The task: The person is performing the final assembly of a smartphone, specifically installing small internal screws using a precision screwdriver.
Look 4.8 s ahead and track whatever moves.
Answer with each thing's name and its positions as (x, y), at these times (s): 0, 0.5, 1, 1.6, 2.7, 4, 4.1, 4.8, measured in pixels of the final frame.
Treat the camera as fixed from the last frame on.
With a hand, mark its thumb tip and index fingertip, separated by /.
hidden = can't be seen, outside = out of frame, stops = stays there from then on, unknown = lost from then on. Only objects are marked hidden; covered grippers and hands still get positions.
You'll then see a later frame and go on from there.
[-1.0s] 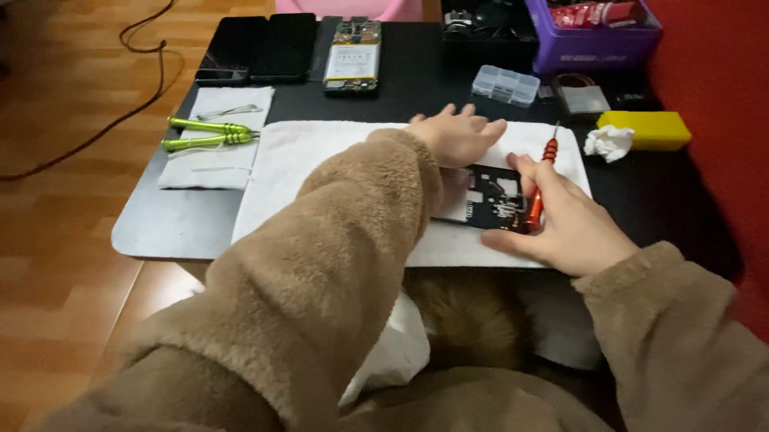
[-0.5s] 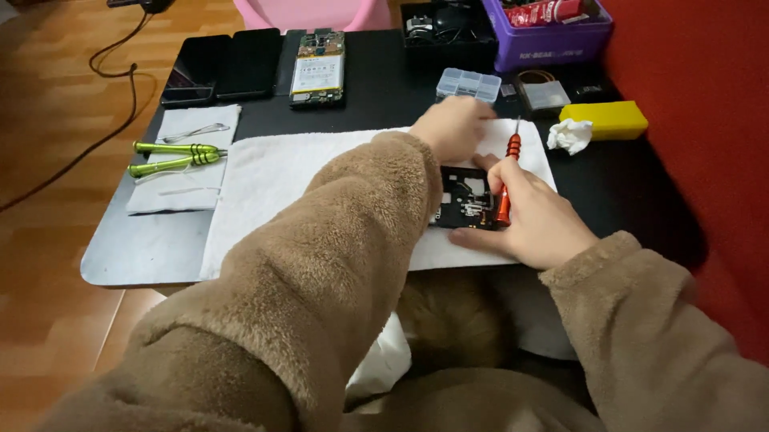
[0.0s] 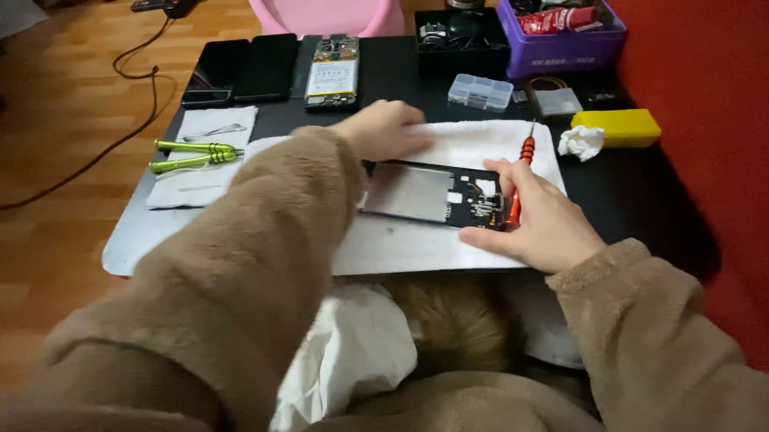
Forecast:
red precision screwdriver: (521, 178) (519, 183) (521, 183) (518, 178) (514, 181) (374, 44) stops
black phone midframe with silver plate: (430, 196) (424, 194) (425, 194) (429, 191) (419, 192) (411, 170) stops
opened smartphone with exposed battery: (333, 72) (333, 72) (333, 72) (333, 72) (317, 34) stops
left hand: (425, 145)/(415, 143) (329, 127)/(312, 144) (359, 135)/(327, 121) (392, 105)/(391, 78) (313, 64)/(312, 58) (337, 62)/(336, 35) stops
right hand: (471, 242)/(491, 177) (468, 242)/(490, 173) (468, 241)/(490, 171) (465, 240)/(505, 202) (466, 238)/(485, 168) (376, 77)/(371, 53) (374, 74)/(370, 54) (384, 81)/(371, 59)

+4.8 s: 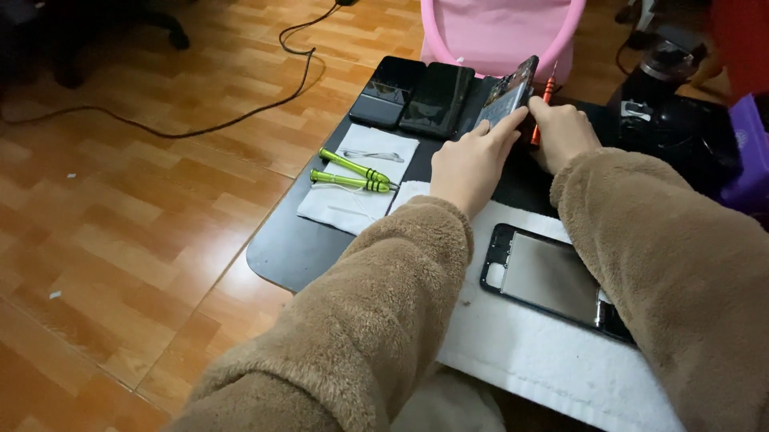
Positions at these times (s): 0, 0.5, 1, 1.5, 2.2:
red precision screwdriver: (543, 110) (566, 117) (548, 110) (563, 133) (556, 128)
right hand: (543, 151)/(538, 125) (562, 138)/(563, 124) (547, 144)/(544, 128) (561, 151)/(558, 138) (561, 162)/(547, 141)

